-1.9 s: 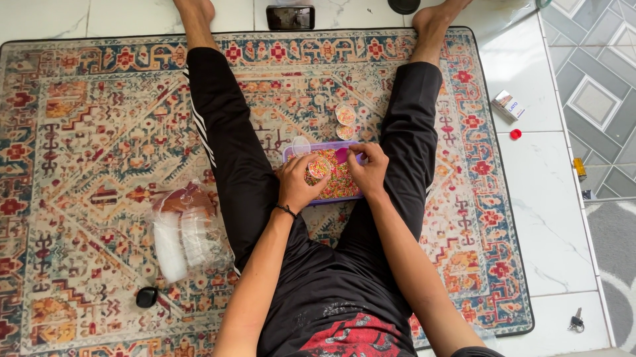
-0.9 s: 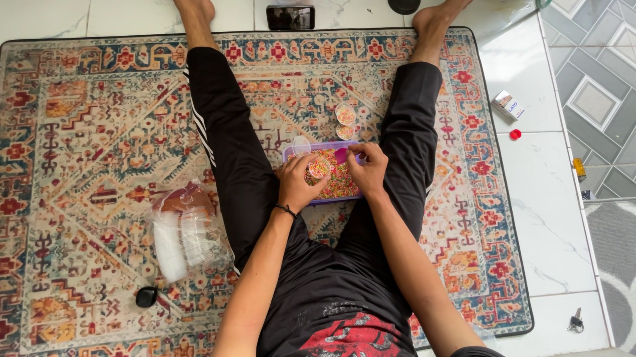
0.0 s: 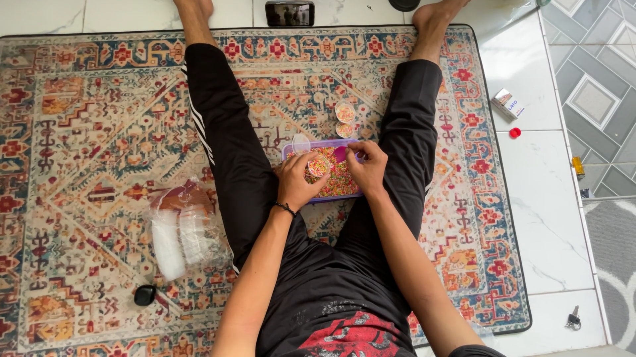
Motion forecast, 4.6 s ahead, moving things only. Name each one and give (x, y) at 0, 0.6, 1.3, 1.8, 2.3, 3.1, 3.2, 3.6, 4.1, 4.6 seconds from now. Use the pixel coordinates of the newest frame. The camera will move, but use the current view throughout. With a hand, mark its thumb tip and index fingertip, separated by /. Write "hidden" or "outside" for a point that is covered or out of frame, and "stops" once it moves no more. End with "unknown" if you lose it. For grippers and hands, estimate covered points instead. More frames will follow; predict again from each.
small magenta plastic spoon: (342, 154) (342, 153) (342, 153) (342, 152) (342, 152) (343, 152) (342, 152) (340, 151) (336, 165) (339, 160)
right hand: (347, 149)/(348, 146) (347, 149)/(349, 145) (347, 149)/(349, 145) (347, 149)/(349, 146) (348, 149)/(350, 146) (350, 149)/(351, 146) (349, 149)/(349, 148) (349, 148)/(348, 147) (338, 160)/(339, 157) (345, 156)/(347, 153)

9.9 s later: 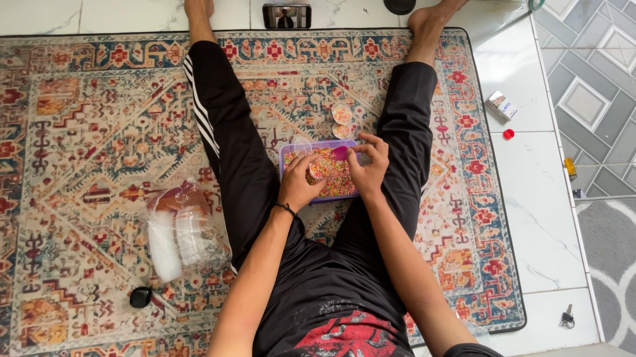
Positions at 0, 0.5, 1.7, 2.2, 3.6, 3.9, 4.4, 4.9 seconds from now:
small magenta plastic spoon: (341, 153) (334, 164) (339, 157) (340, 157) (333, 166) (335, 161) (337, 158) (339, 157)
right hand: (349, 149)/(352, 150) (339, 158)/(342, 157) (346, 154)/(349, 152) (347, 153)/(349, 151) (336, 162)/(339, 159) (340, 157)/(343, 155) (344, 155)/(346, 152) (345, 153)/(348, 151)

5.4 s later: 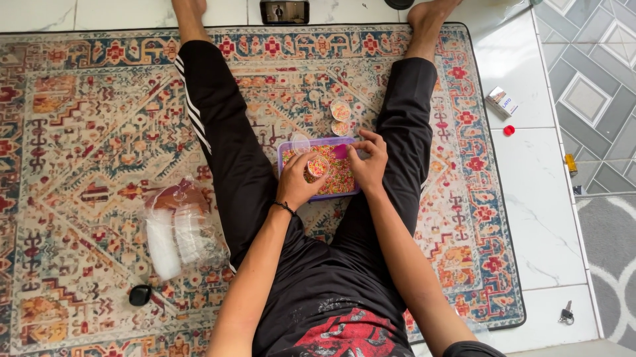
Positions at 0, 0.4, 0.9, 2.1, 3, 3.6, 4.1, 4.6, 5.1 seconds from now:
small magenta plastic spoon: (342, 151) (334, 152) (338, 153) (340, 152) (334, 156) (334, 162) (339, 153) (338, 154) (335, 159)

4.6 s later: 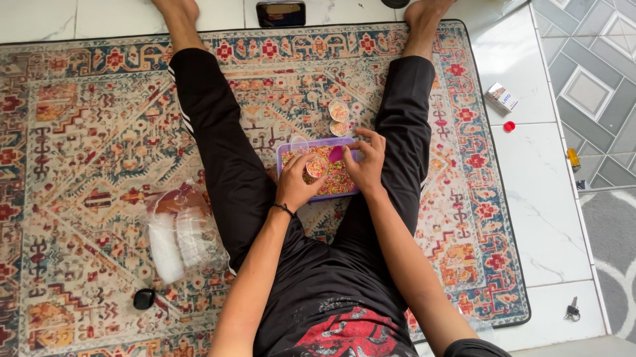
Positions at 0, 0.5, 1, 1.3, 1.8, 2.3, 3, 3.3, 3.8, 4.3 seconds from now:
right hand: (344, 147)/(348, 149) (341, 153)/(344, 152) (344, 148)/(346, 150) (341, 148)/(345, 151) (344, 150)/(347, 151) (334, 159)/(339, 159) (346, 145)/(350, 149) stops

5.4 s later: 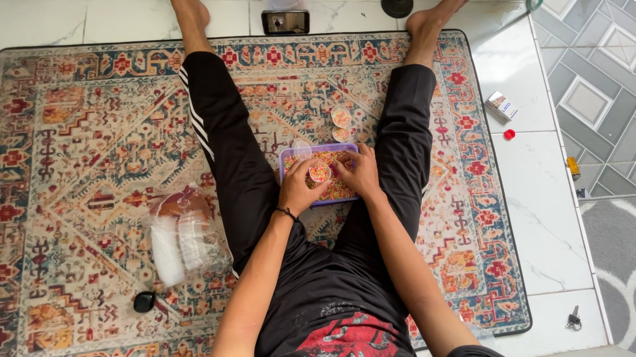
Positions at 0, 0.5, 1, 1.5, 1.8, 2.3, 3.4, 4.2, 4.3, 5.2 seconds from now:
small magenta plastic spoon: (335, 169) (341, 162) (340, 161) (339, 160) (340, 160) (340, 160) (343, 155) (337, 168) (336, 172) (342, 161)
right hand: (333, 164)/(339, 163) (346, 156)/(349, 158) (347, 155)/(351, 157) (346, 153)/(350, 157) (346, 153)/(349, 156) (346, 153)/(348, 155) (351, 149)/(352, 150) (340, 161)/(344, 163) (337, 166)/(340, 167) (345, 155)/(348, 157)

